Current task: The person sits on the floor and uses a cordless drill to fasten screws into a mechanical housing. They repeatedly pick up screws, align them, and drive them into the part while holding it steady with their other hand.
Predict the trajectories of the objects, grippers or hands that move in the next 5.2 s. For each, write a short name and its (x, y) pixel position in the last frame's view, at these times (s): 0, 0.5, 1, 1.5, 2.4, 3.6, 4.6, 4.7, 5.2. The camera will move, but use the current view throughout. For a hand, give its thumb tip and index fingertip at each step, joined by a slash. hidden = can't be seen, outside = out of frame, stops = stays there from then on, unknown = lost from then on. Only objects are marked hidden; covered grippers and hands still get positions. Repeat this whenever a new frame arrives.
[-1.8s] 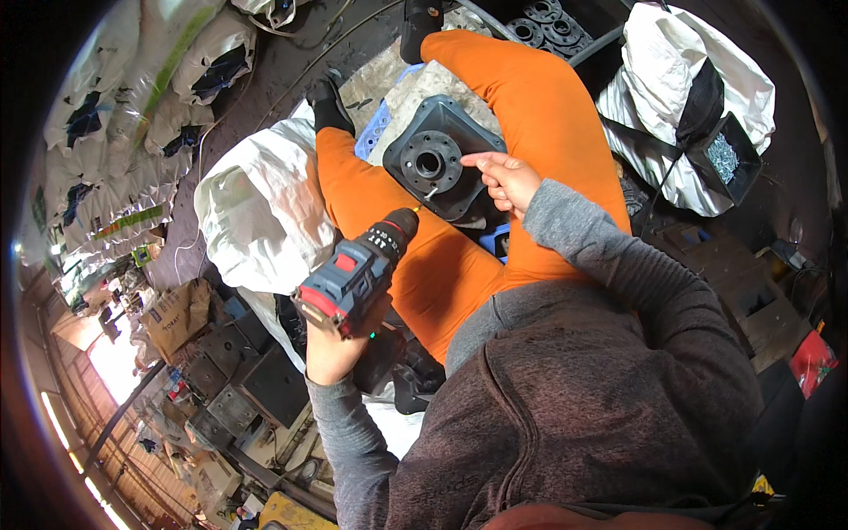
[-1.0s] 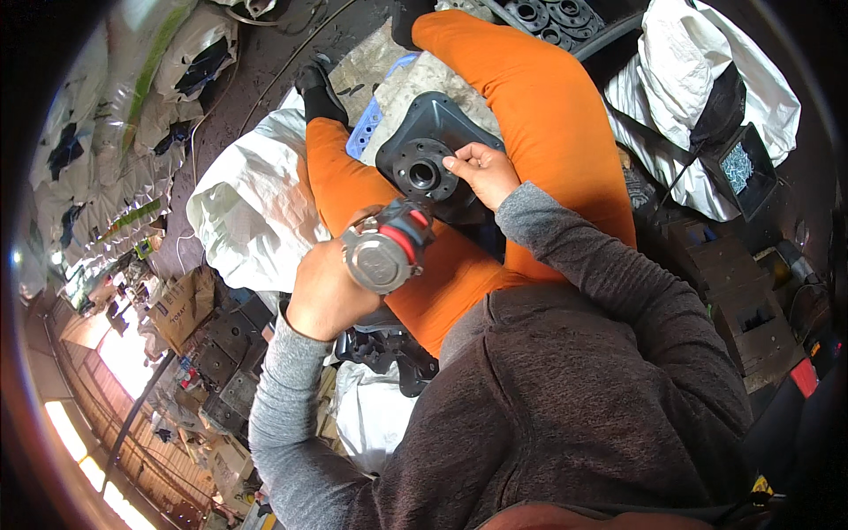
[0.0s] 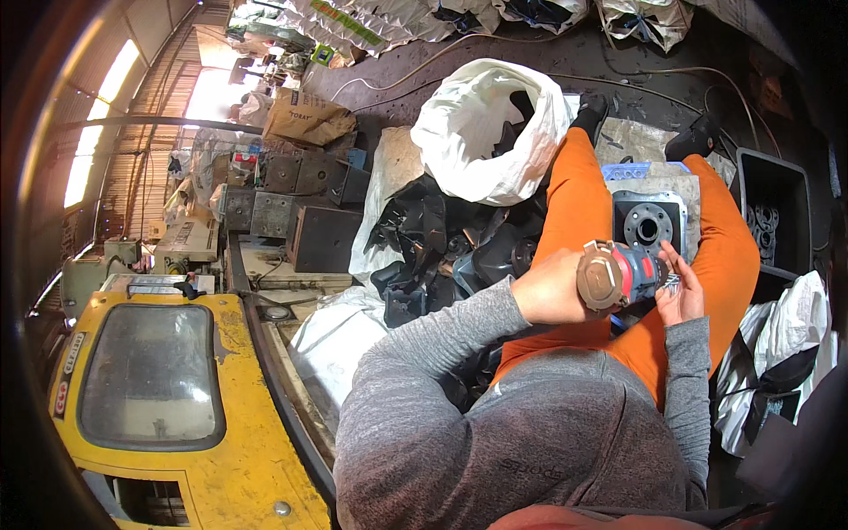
grey and red cordless drill: (617, 276) (564, 258) (565, 259) (560, 258) (568, 282) (607, 196) (582, 210) (580, 214) (577, 215)
black plastic housing with round flange: (648, 233) (648, 233) (648, 233) (648, 233) (648, 233) (646, 227) (671, 229) stops
handful of silver screws: (672, 280) (660, 281) (661, 276) (656, 287) (637, 298) hidden hidden hidden hidden
left hand: (611, 310)/(616, 277) (579, 303)/(589, 280) (577, 298)/(584, 285) (569, 296)/(577, 283) (569, 295)/(594, 271) (610, 216)/(625, 200) (599, 257)/(603, 242) (595, 261)/(598, 249) (588, 263)/(597, 243)
right hand: (680, 257)/(664, 243) (669, 256)/(651, 242) (668, 253)/(656, 244) (661, 258)/(646, 254) (650, 258)/(630, 268) (674, 210)/(663, 220) (660, 246)/(663, 229) (658, 251)/(661, 235) (662, 246)/(664, 231)

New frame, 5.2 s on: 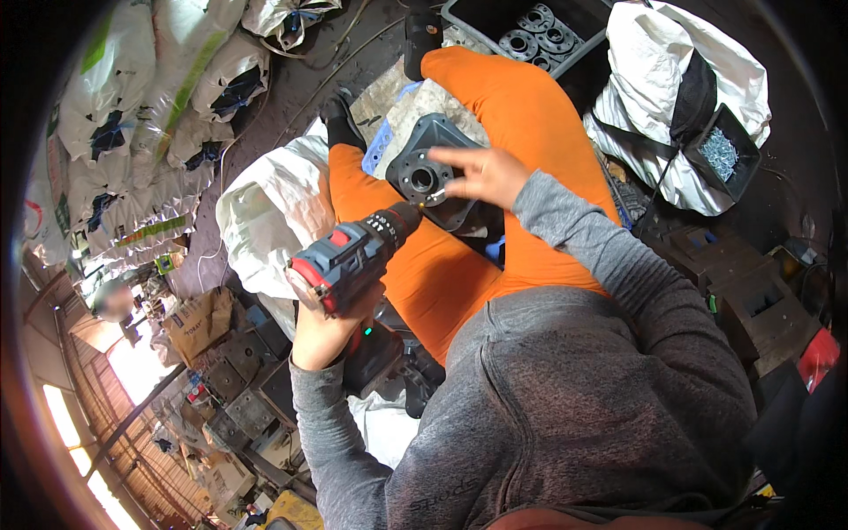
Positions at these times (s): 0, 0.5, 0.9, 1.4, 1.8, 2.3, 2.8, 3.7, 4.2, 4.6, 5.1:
grey and red cordless drill: (347, 261) (376, 217) (383, 217) (397, 216) (449, 270) (456, 305) stops
black plastic housing with round flange: (433, 167) (434, 170) (431, 165) (430, 163) (440, 159) (327, 308) (422, 380) hidden hidden hidden hidden
black square plastic housing: hidden hidden hidden hidden hidden hidden hidden hidden (253, 255) (422, 150) (430, 155)
round black flange with holes: hidden hidden hidden hidden hidden hidden hidden hidden hidden (534, 16) outside
left hand: (378, 293)/(372, 270) (399, 246)/(395, 222) (395, 242)/(398, 213) (408, 238)/(410, 216) (444, 296)/(423, 247) (320, 336)/(321, 310) (406, 374)/(407, 372) (327, 203)/(322, 207) (258, 303)/(245, 295) (442, 243)/(446, 210) (471, 238)/(470, 197)
right hand: (445, 181)/(437, 166) (428, 162)/(449, 164) (427, 168)/(450, 172) (431, 172)/(456, 174) (444, 140)/(468, 140) (366, 237)/(374, 245) (498, 101)/(481, 103) (497, 134)/(467, 145) (541, 13)/(541, 19) (534, 39)/(542, 28) outside

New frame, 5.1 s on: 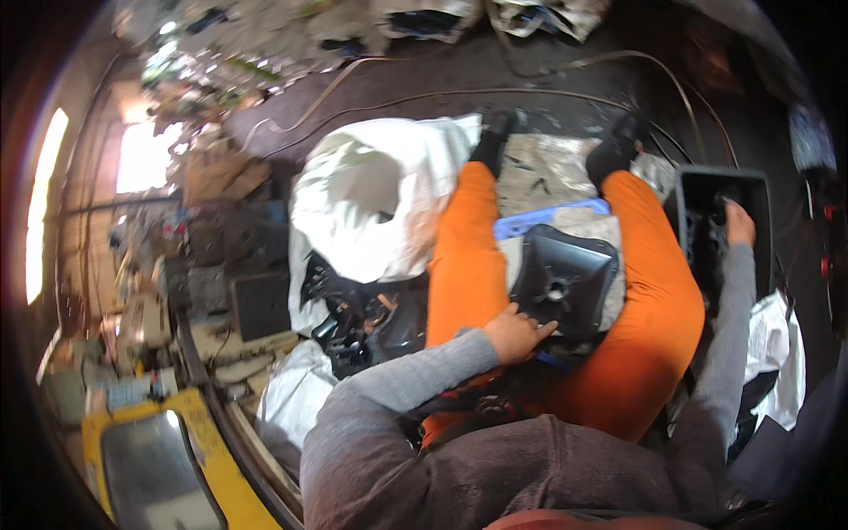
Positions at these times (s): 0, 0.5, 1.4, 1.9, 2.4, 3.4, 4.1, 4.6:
grey and red cordless drill: (480, 401) (485, 415) (456, 409) (453, 405) (433, 390) (455, 296) (476, 276) (491, 275)
black square plastic housing: (563, 282) (561, 301) (561, 301) (561, 301) (561, 301) (557, 270) (560, 276) (554, 270)
round black flange with holes: (722, 205) (570, 296) (555, 296) (555, 296) (555, 296) (549, 273) (543, 277) (539, 273)
handful of silver screws: hidden hidden (607, 284) (559, 363) (547, 368) hidden hidden hidden
left hand: (529, 355)/(553, 323) (470, 412)/(483, 378) (454, 414)/(476, 396) (454, 404)/(465, 397) (434, 408)/(440, 390) (456, 322)/(463, 295) (470, 304)/(478, 279) (478, 302)/(488, 284)
right hand: (726, 201)/(725, 199) (582, 272)/(599, 267) (607, 252)/(583, 250) (579, 322)/(528, 327) (543, 353)/(530, 336) (569, 272)/(566, 280) (559, 267)/(555, 285) (553, 273)/(556, 290)

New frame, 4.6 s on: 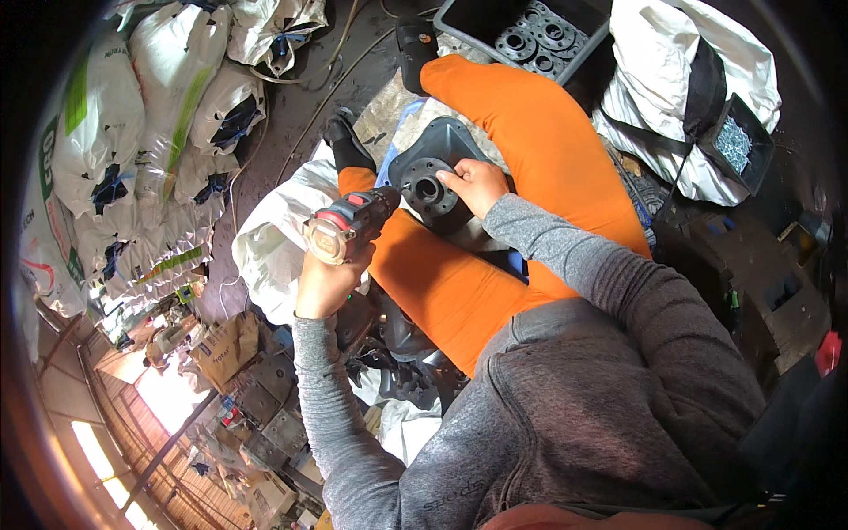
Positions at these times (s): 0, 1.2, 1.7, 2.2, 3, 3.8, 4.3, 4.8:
grey and red cordless drill: (347, 224) (364, 227) (365, 208) (431, 316) (436, 308) (485, 319) stops
round black flange with holes: (429, 188) (435, 190) (444, 165) (428, 191) stops
handful of silver screws: hidden hidden hidden (506, 207) (524, 214) (513, 211) (510, 222) (504, 229)
left hand: (371, 249)/(369, 231) (374, 254)/(368, 231) (384, 246)/(373, 222) (455, 342)/(430, 314) (460, 331)/(434, 305) (498, 327)/(463, 296) stops
right hand: (440, 177)/(460, 186) (446, 180)/(471, 191) (458, 153)/(474, 157) (490, 200)/(470, 188) (497, 210)/(475, 195) (489, 206)/(473, 195) (484, 219)/(468, 209) (480, 226)/(463, 217)

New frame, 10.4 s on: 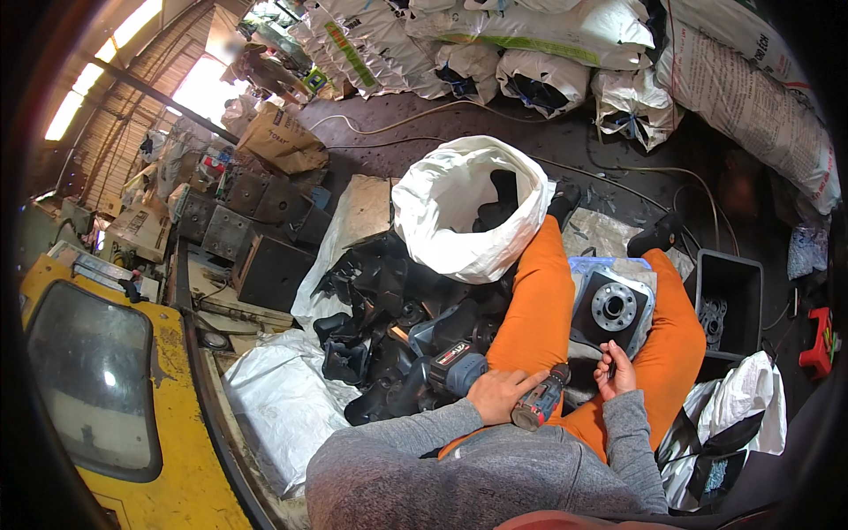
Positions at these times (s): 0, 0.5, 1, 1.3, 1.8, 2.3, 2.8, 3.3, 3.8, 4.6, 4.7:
grey and red cordless drill: (537, 397) (538, 397) (539, 394) (539, 394) (535, 350) (559, 364) (537, 371) (530, 356) (547, 304) (588, 299) (588, 303)
left hand: (527, 411)/(548, 370) (528, 409)/(548, 370) (530, 407)/(550, 369) (530, 408)/(550, 368) (532, 381)/(538, 325) (552, 394)/(567, 340) (532, 391)/(556, 358) (527, 382)/(545, 352) (543, 334)/(552, 317) (564, 313)/(566, 301) (565, 315)/(568, 301)
right hand: (613, 341)/(604, 346) (614, 341)/(605, 346) (617, 337)/(608, 342) (618, 337)/(609, 341) (622, 336)/(613, 338) (631, 334)/(621, 339) (618, 335)/(607, 335) (605, 333)/(590, 327) (632, 305)/(621, 317) (613, 311)/(610, 334) (614, 311)/(611, 334)

